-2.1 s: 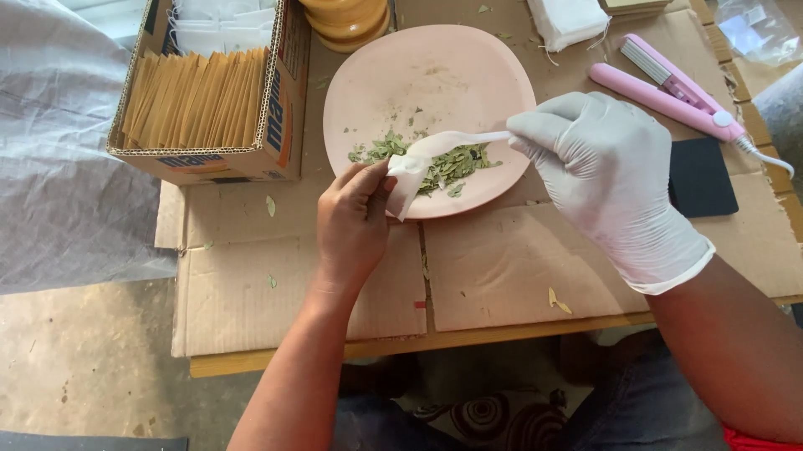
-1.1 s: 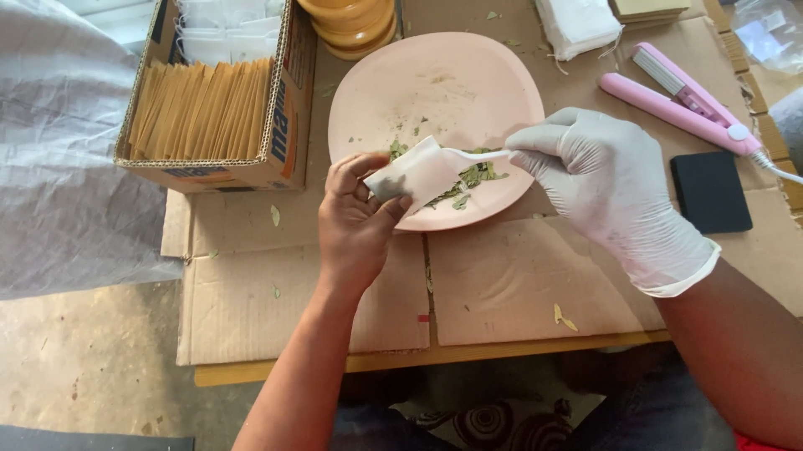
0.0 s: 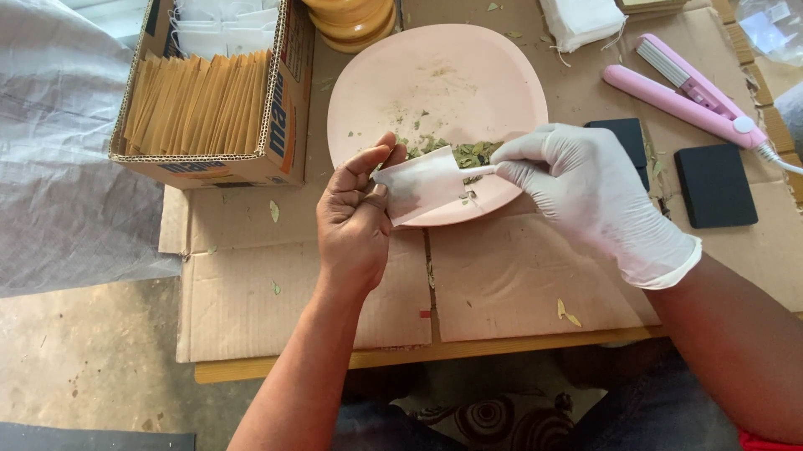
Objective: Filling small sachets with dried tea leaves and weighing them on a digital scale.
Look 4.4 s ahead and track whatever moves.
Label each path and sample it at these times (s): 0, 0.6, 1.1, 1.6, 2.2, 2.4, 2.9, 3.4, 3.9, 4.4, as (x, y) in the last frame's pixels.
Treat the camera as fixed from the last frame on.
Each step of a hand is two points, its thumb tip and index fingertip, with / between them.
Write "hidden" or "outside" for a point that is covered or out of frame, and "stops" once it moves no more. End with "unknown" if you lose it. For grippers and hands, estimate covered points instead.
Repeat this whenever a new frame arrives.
white tea sachet: (420, 184) (417, 190) (414, 189) (408, 184) (404, 183) (392, 180) (375, 172) (393, 180) (453, 194) (462, 202)
white plastic spoon: (477, 170) (475, 178) (476, 178) (482, 173) (485, 168) (485, 163) (496, 151) (484, 168) stops
left hand: (382, 193)/(389, 155) (378, 192)/(380, 155) (374, 190)/(372, 153) (365, 188)/(366, 156) (389, 184)/(378, 158) (372, 181)/(362, 154) (352, 177)/(342, 153) (361, 183)/(353, 178) (421, 199)/(427, 178) (444, 208)/(451, 200)
right hand: (496, 172)/(490, 165) (494, 177)/(487, 174) (497, 175)/(491, 173) (506, 167)/(499, 167) (510, 164)/(501, 164) (519, 158)/(509, 155) (530, 147)/(526, 141) (494, 174)/(501, 165) (484, 191)/(471, 190) (490, 195)/(484, 178)

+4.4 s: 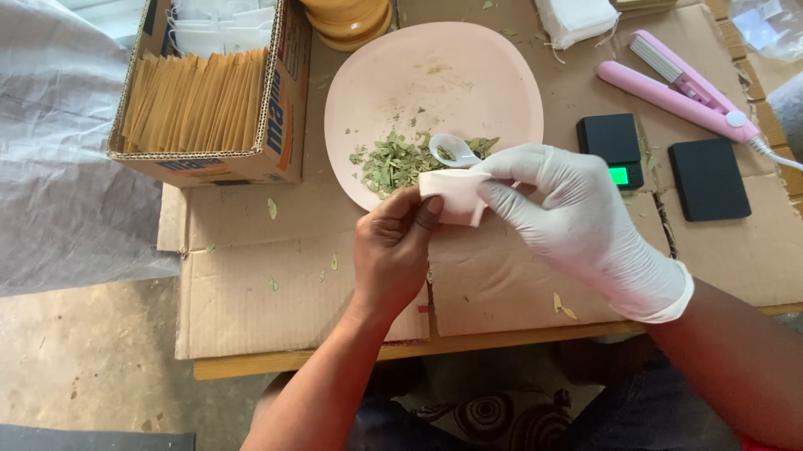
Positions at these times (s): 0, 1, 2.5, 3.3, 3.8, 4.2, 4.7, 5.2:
white tea sachet: (454, 197) (618, 124) (421, 184) (545, 146) (616, 125) (611, 129) stops
left hand: (437, 203)/(444, 196) (443, 217)/(449, 207) (414, 175)/(401, 163) (431, 198)/(428, 179) (416, 205)/(413, 184) (419, 207)/(415, 188) stops
right hand: (482, 189)/(475, 173) (646, 104)/(648, 123) (494, 172)/(482, 136) (575, 133)/(572, 117) (638, 100)/(650, 108) (644, 114)/(647, 120) (663, 111)/(648, 109) (693, 87)/(676, 88)

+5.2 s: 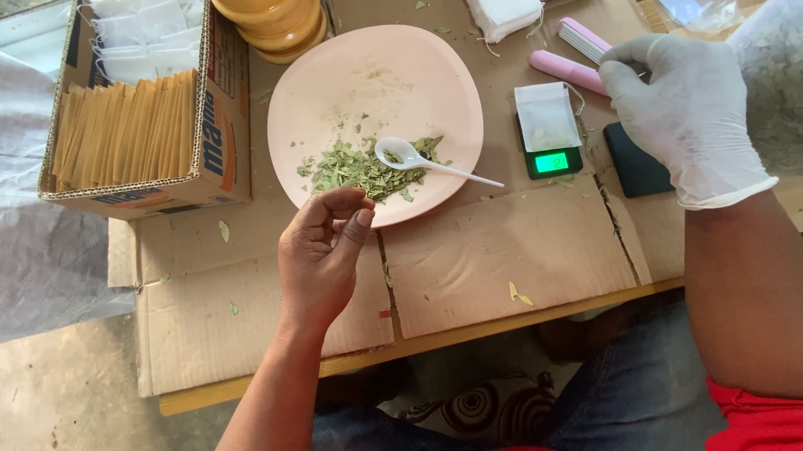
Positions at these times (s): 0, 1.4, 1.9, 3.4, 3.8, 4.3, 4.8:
white tea sachet: (547, 118) (547, 118) (547, 118) (485, 123) (400, 197) (365, 195) (353, 201)
left hand: (366, 213)/(363, 196) (368, 213)/(366, 198) (369, 214)/(367, 199) (402, 199)/(388, 166) (403, 196)/(386, 187) (347, 188)/(350, 186) (335, 184)/(342, 182)
right hand: (616, 68)/(603, 70) (605, 70)/(598, 69) (602, 69)/(593, 78) (516, 102)/(508, 115) (420, 174)/(412, 177) (436, 175)/(445, 157) (446, 160)/(448, 156)

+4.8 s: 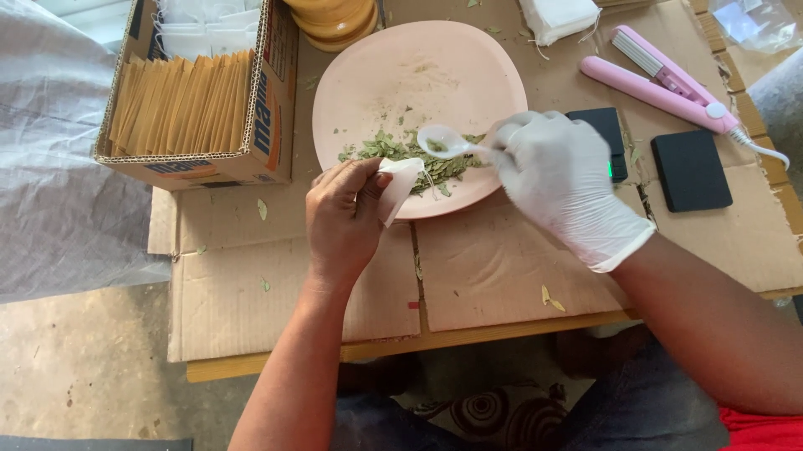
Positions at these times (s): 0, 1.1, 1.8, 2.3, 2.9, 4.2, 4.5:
white tea sachet: (398, 187) (410, 196) (422, 202) (422, 200) (428, 209) (424, 201) (425, 201)
left hand: (381, 169)/(388, 168) (395, 177)/(400, 187) (413, 180)/(406, 203) (410, 177)/(399, 206) (407, 180)/(417, 175) (396, 175)/(407, 192) (397, 174)/(409, 191)
right hand: (490, 156)/(493, 152) (514, 135)/(512, 144) (513, 148)/(505, 150) (520, 148)/(505, 149) (522, 144)/(510, 146) (519, 139)/(508, 133) (519, 137)/(513, 138)

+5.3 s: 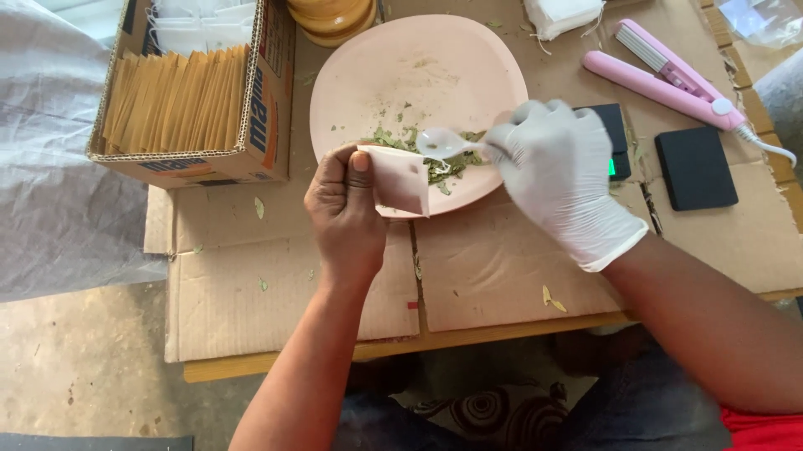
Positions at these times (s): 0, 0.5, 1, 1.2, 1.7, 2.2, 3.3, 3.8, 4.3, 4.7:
white tea sachet: (399, 180) (433, 190) (435, 173) (440, 182) (435, 175) (440, 179) (434, 178) (434, 179) (569, 106) (586, 113)
left hand: (355, 155)/(375, 154) (398, 164)/(409, 157) (407, 171)/(412, 161) (420, 175)/(423, 164) (413, 172)/(417, 159) (410, 172)/(419, 166) (396, 167)/(408, 163) (397, 167)/(411, 162) (389, 181)/(388, 158) (403, 187)/(399, 167)
right hand: (478, 143)/(488, 141) (449, 167)/(438, 164) (455, 156)/(444, 141) (451, 166)/(440, 160) (458, 163)/(448, 129) (484, 138)/(467, 121) (457, 182)/(444, 152) (460, 178)/(451, 177) (597, 117)/(586, 121) (621, 114)/(626, 138)

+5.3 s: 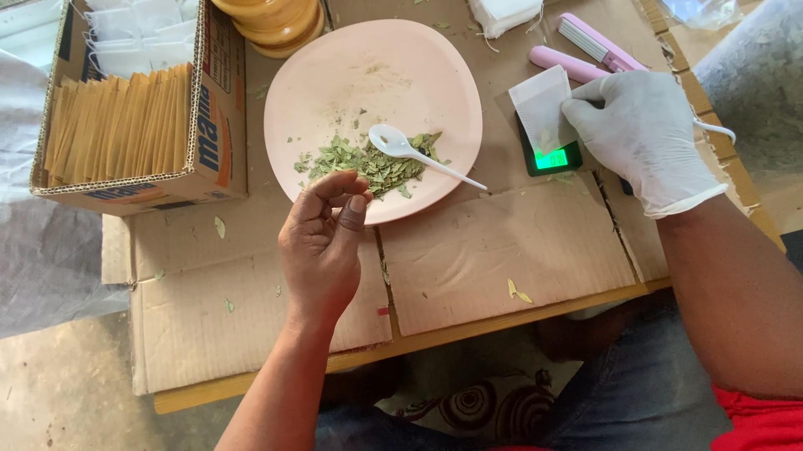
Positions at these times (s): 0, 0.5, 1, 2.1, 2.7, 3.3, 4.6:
white tea sachet: (543, 109) (540, 117) (540, 117) (527, 108) (553, 118) stops
right hand: (590, 114)/(586, 137) (598, 95)/(579, 102) (607, 74)/(592, 76) (525, 136)/(514, 136) (549, 88)/(539, 82) (593, 64)/(569, 65) (569, 79)/(555, 80)

